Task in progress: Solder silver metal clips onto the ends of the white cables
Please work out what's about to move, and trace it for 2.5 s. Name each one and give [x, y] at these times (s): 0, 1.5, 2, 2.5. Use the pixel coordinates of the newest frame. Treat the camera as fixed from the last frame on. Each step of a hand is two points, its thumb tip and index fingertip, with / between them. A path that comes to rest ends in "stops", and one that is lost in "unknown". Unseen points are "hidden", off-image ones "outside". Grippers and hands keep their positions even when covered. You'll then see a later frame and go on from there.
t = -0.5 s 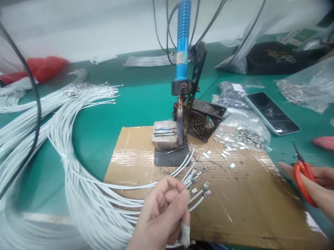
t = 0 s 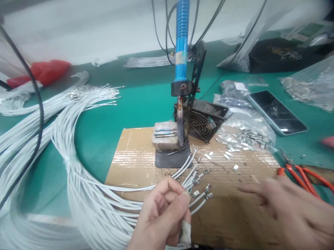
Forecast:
white cable with metal clip: [187, 194] [200, 209] [202, 200] [197, 200]
thin solder wire: hidden [269, 225] [252, 230] hidden
right hand: [239, 192]/[231, 188] [210, 210]/[205, 222] [210, 202]/[214, 218] unknown

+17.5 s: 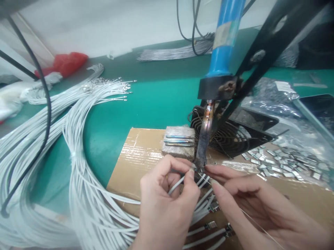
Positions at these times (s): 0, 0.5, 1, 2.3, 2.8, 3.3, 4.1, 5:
left hand: [196, 176]/[195, 180] [195, 174]/[195, 179] [194, 176]/[192, 179] [190, 175]/[193, 179] [193, 174]/[195, 180] [192, 176]/[193, 181] [188, 171]/[192, 177] [188, 172]/[192, 177]

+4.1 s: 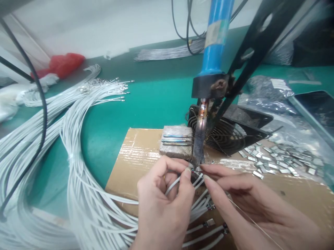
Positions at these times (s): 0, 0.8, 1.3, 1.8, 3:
white cable with metal clip: [186, 173] [186, 174] [186, 174] [189, 177] [199, 183]
thin solder wire: [250, 219] [251, 221] [250, 222] [239, 184] [260, 216]
left hand: [185, 170]/[189, 176] [185, 171]/[189, 176] [186, 172]/[190, 178] [194, 177]/[194, 185] [205, 178]/[197, 185]
right hand: [204, 185]/[211, 192] [204, 185]/[212, 192] [204, 186]/[210, 194] [250, 178]/[229, 172] [205, 180]/[202, 173]

